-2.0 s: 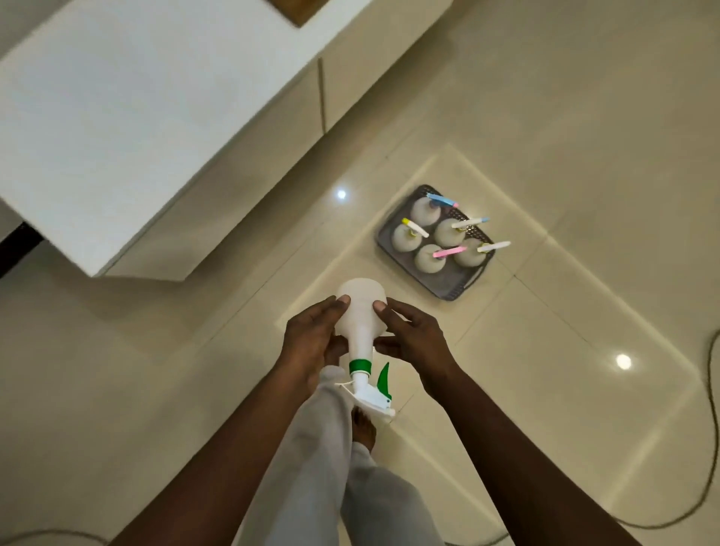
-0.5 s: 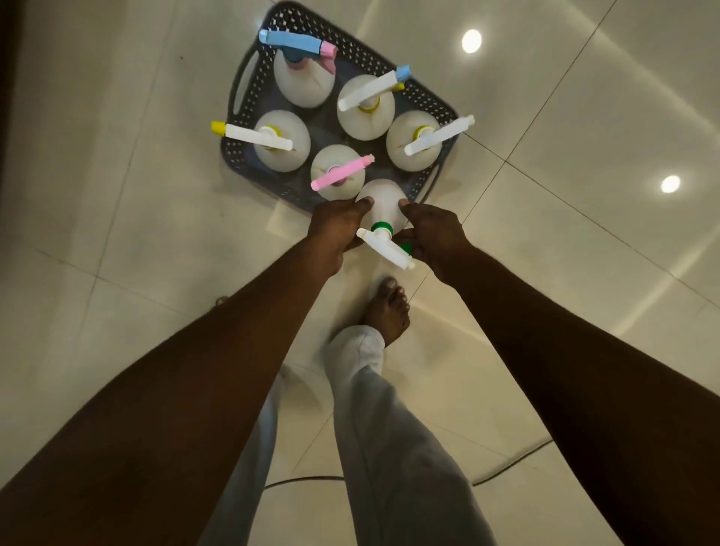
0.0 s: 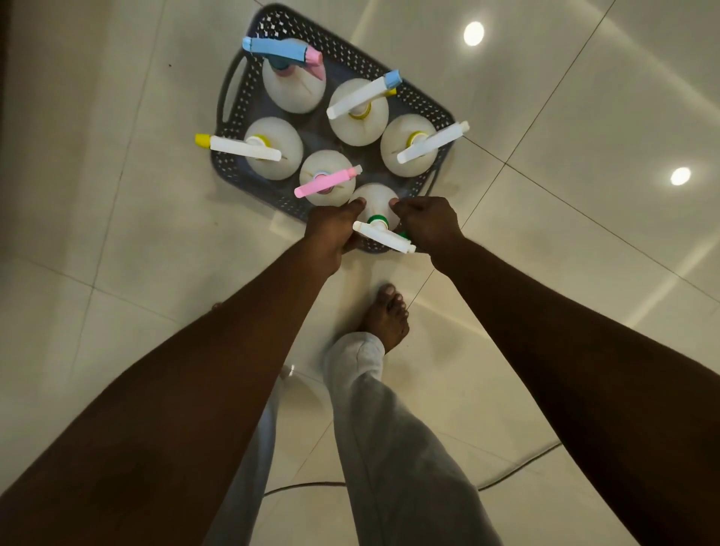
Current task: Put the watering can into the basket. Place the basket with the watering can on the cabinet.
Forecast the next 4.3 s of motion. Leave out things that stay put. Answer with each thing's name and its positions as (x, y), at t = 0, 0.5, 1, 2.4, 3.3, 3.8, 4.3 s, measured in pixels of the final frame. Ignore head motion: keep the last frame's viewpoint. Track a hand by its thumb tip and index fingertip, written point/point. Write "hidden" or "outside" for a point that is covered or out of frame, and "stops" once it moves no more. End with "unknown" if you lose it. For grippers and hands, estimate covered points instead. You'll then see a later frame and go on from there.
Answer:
white spray bottle with green collar and trigger: (377, 214) (378, 206) (378, 206) (212, 297) hidden hidden hidden
gray plastic basket of spray bottles: (332, 129) (332, 129) (332, 129) (11, 211) hidden hidden outside
left hand: (365, 203)/(355, 209) (327, 225)/(328, 220) (159, 94)/(176, 86) outside unknown
right hand: (394, 199)/(395, 205) (426, 213)/(420, 215) (452, 202)/(446, 196) (364, 107)/(309, 101) unknown

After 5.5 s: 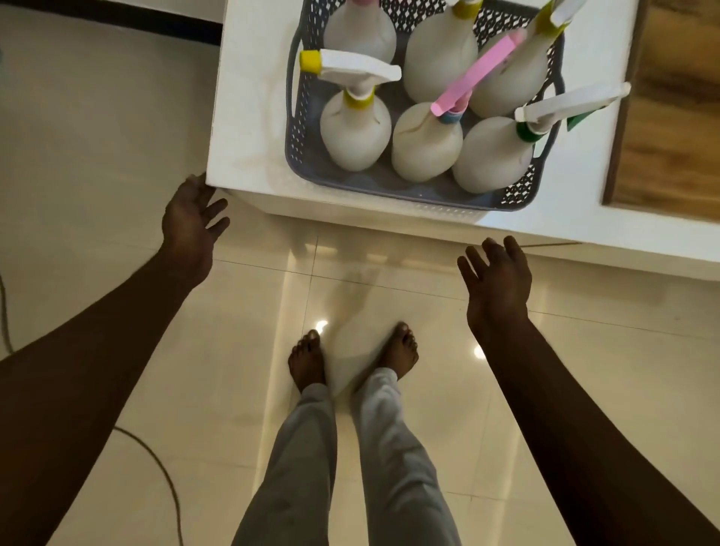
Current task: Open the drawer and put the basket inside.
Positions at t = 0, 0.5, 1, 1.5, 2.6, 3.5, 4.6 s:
white spray bottle with green collar and trigger: (502, 149) (502, 149) (502, 149) (502, 149) (502, 149) (493, 285) (438, 349)
gray plastic basket of spray bottles: (422, 104) (422, 104) (422, 104) (422, 104) (423, 96) (416, 229) (383, 313)
white cabinet drawer: (394, 229) (392, 228) (384, 266) (381, 299) (379, 322) stops
left hand: (200, 180)/(217, 176) (201, 206)/(218, 197) (210, 301)/(207, 291) (202, 361)/(198, 347) (291, 80)/(300, 78) (280, 202)/(288, 188) (295, 311)/(300, 299)
right hand: (488, 249)/(504, 242) (535, 263)/(566, 262) (528, 332)/(555, 326) (518, 388)/(538, 383) (573, 134)/(561, 130) (560, 283)/(548, 264) (475, 343)/(470, 330)

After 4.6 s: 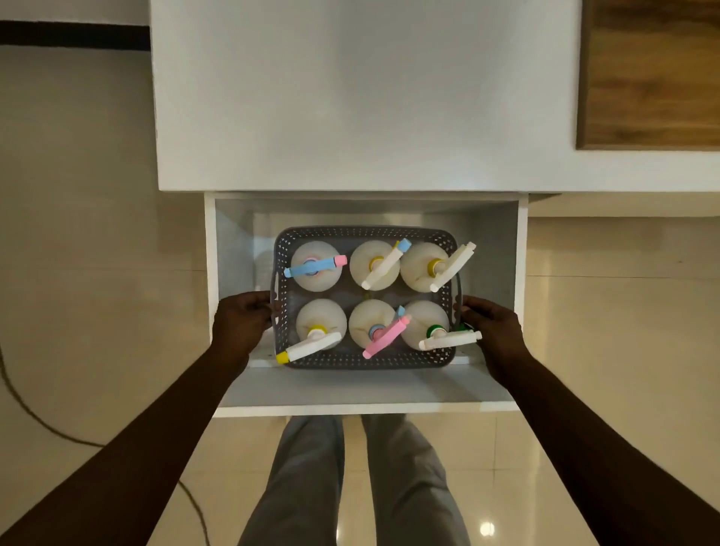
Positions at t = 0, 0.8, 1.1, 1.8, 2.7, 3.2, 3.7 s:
white spray bottle with green collar and trigger: (429, 326) (412, 307) (410, 308) (408, 307) (409, 276) (408, 220) hidden
gray plastic basket of spray bottles: (367, 297) (359, 283) (359, 282) (357, 283) (355, 252) (354, 218) (355, 199)
white cabinet drawer: (366, 310) (366, 310) (366, 310) (366, 310) (362, 288) (362, 254) (361, 217)
left hand: (276, 308)/(279, 296) (280, 297)/(281, 289) (281, 297)/(285, 289) (199, 373)/(185, 348) (190, 374)/(188, 370) (184, 297)/(183, 295) (149, 215)/(171, 223)
right hand: (466, 314)/(459, 302) (442, 296)/(441, 286) (441, 296)/(438, 287) (528, 371)/(532, 355) (525, 367)/(530, 366) (531, 292)/(535, 293) (549, 219)/(537, 225)

